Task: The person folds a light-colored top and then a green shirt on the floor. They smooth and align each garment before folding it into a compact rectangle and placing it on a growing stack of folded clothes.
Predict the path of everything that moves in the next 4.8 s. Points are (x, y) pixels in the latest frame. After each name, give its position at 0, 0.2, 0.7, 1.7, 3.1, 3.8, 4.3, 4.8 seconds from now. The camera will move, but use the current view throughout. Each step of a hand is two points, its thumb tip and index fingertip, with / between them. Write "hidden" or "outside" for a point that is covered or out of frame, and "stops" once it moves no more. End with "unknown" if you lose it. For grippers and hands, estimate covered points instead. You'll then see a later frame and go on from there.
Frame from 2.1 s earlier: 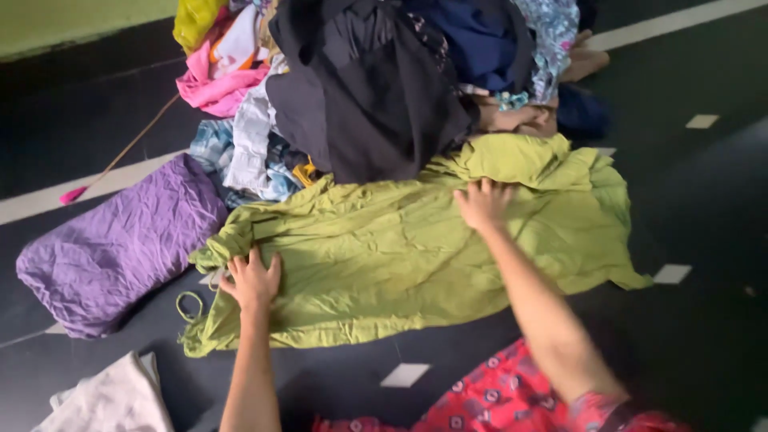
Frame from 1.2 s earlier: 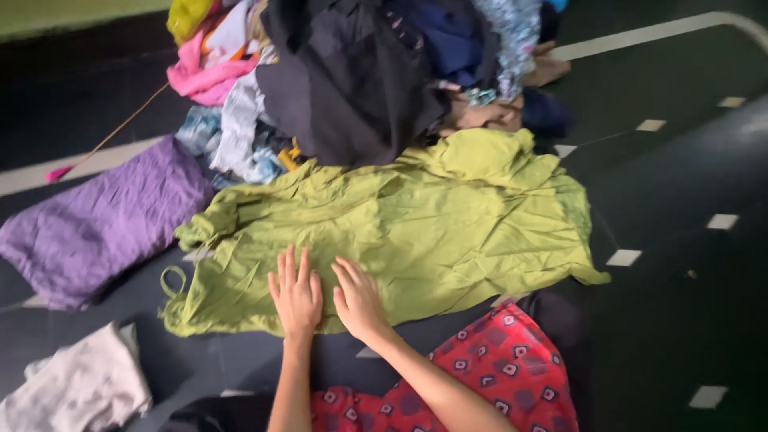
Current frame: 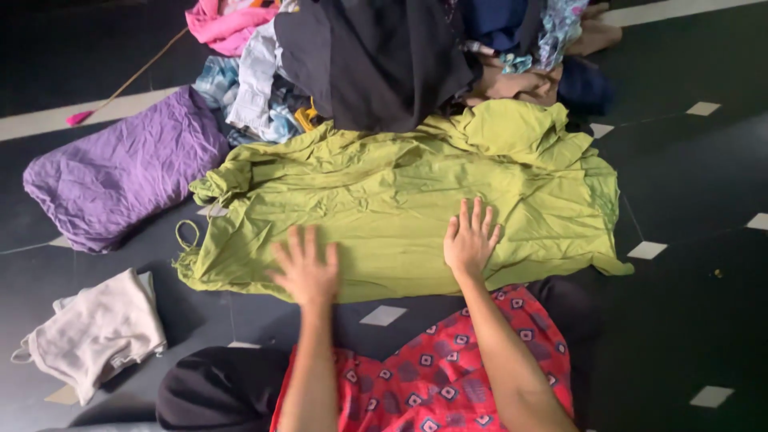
left hand: (333, 246)/(308, 225) (291, 254)/(266, 233) (279, 266)/(270, 270) (292, 301)/(231, 273) (293, 256)/(275, 235) (290, 249)/(278, 226) (257, 258)/(243, 235) (249, 258)/(236, 235)
right hand: (453, 220)/(465, 200) (454, 221)/(466, 200) (409, 233)/(409, 213) (317, 286)/(302, 223) (452, 224)/(470, 206) (452, 224)/(467, 205) (340, 253)/(355, 223) (430, 228)/(454, 207)

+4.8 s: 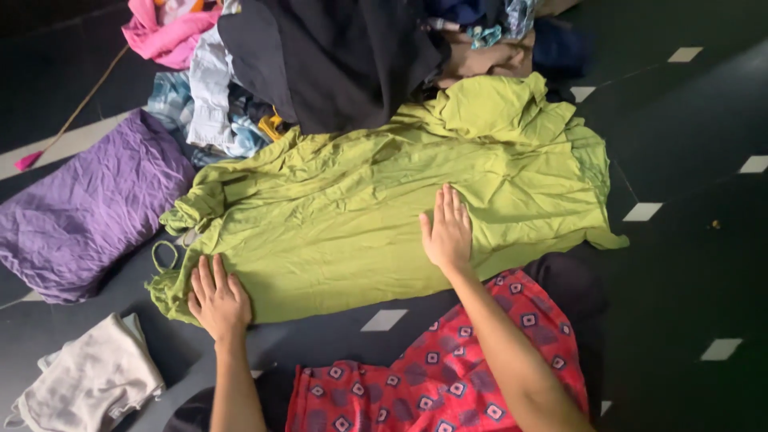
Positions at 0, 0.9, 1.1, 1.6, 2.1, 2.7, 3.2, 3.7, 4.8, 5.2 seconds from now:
green shirt: (390, 214) (391, 212) (387, 210) (398, 205) (394, 208) (400, 207) (392, 210) (385, 210) (398, 228) (398, 239)
left hand: (235, 275)/(217, 253) (303, 243)/(285, 234) (407, 241)/(403, 228) (335, 263)/(317, 249) (336, 261)/(314, 245) (410, 249)/(389, 221) (418, 237)/(404, 210) (375, 227)/(367, 206) (348, 279)/(334, 275) (333, 211)/(312, 191)
right hand: (420, 215)/(441, 189) (424, 214)/(444, 190) (423, 213)/(443, 188) (423, 211)/(435, 186) (347, 260)/(346, 236) (363, 263)/(376, 218) (354, 271)/(369, 222) (359, 268)/(375, 220) (377, 292)/(380, 256) (340, 195)/(345, 167)

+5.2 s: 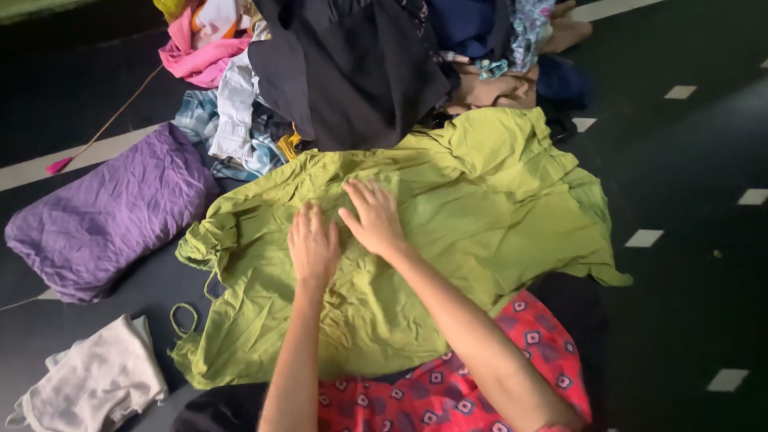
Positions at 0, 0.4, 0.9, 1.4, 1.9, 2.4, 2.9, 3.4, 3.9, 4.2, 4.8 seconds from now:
green shirt: (396, 254) (387, 258) (405, 294) (414, 313) (384, 296) (405, 284) (380, 180) (368, 209) (378, 217) (391, 247) (365, 248)
blue and white plaid shirt: (238, 146) (238, 146) (272, 185) (280, 201) (232, 137) (255, 133) stops
left hand: (334, 224)/(315, 204) (313, 277)/(292, 259) (328, 241)/(318, 239) (369, 311)/(370, 286) (319, 249)/(330, 230) (315, 299)/(297, 235) (155, 195)/(151, 180) (226, 264)/(209, 246) (218, 242)/(222, 241) (221, 253)/(216, 259) (90, 253)/(95, 230)
right hand: (343, 209)/(349, 182) (384, 292)/(390, 247) (325, 212)/(324, 197) (340, 279)/(320, 268) (323, 49)/(311, 53) (455, 213)/(447, 179) (559, 44)/(568, 34) (480, 238)/(494, 220) (458, 266)/(450, 250) (505, 287)/(484, 280) (554, 177)/(558, 161)

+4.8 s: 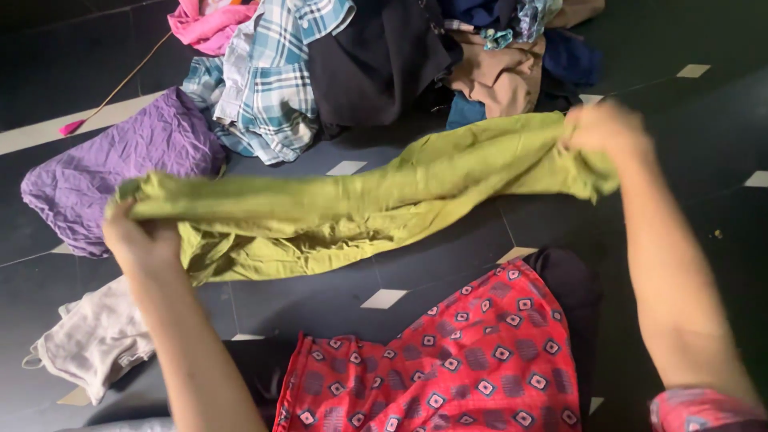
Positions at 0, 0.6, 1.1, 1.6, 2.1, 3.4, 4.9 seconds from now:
green shirt: (372, 210) (379, 187) (373, 182) (371, 186) (363, 168) (348, 184) (350, 193)
left hand: (116, 201)/(121, 180) (215, 249)/(183, 253) (228, 240)/(214, 241) (206, 233)/(217, 220) (163, 219)/(175, 204) (291, 237)/(269, 224) (281, 191)/(264, 149)
right hand: (562, 148)/(567, 133) (571, 127)/(576, 128) (506, 126)/(508, 122) (517, 142)/(524, 131) (553, 110)/(556, 109) (394, 178)/(400, 155) (443, 139)/(435, 124)

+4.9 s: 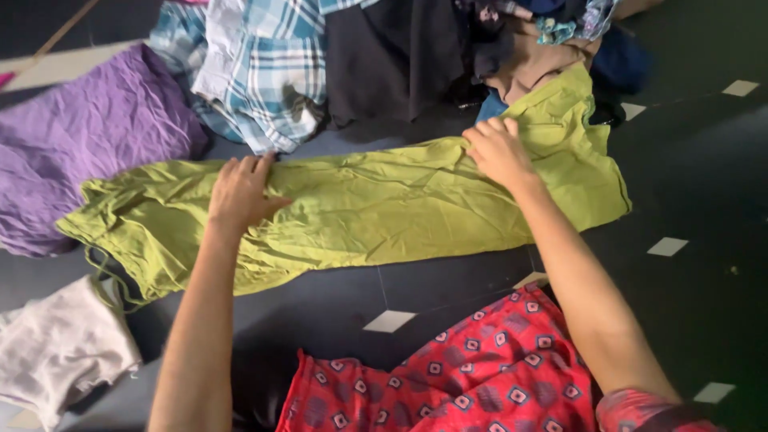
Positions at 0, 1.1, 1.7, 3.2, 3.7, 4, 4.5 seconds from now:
green shirt: (366, 206) (391, 228) (389, 213) (378, 231) (373, 235) (361, 238) (392, 226)
left hand: (289, 200)/(270, 151) (221, 296)/(227, 293) (376, 240)/(369, 238) (364, 246)/(354, 218) (204, 220)/(192, 211) (192, 219)/(145, 207) (200, 242)/(202, 258)
right hand: (471, 154)/(465, 135) (554, 243)/(547, 229) (380, 238)/(375, 225) (370, 238)/(369, 214) (384, 231)/(393, 200) (378, 227)/(387, 200) (229, 255)/(218, 222)

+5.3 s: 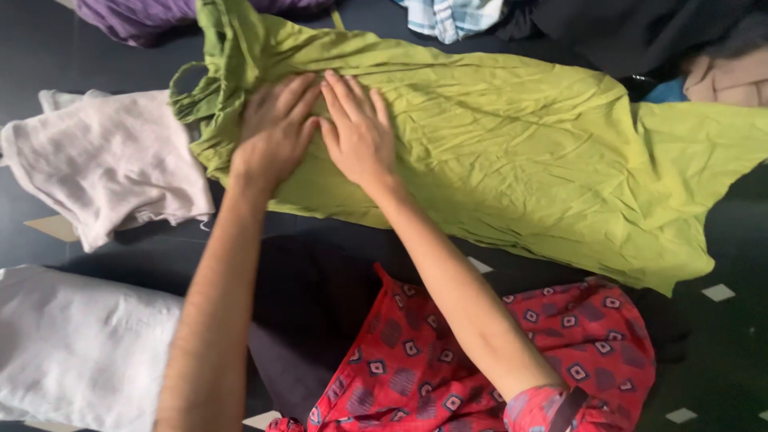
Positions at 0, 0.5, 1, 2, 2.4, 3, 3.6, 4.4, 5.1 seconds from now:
green shirt: (480, 156) (468, 141) (523, 175) (533, 161) (497, 184) (447, 181) (461, 174) (470, 150) (471, 150)
left hand: (315, 123)/(315, 91) (333, 121)/(316, 84) (428, 138)/(420, 95) (639, 177)/(651, 123) (585, 201)/(599, 158) (540, 172)/(548, 144) (399, 125)/(390, 93) (443, 185)/(442, 153) (392, 166)/(386, 134)
right hand: (328, 115)/(329, 79) (501, 120)/(526, 91) (654, 178)/(682, 164) unknown

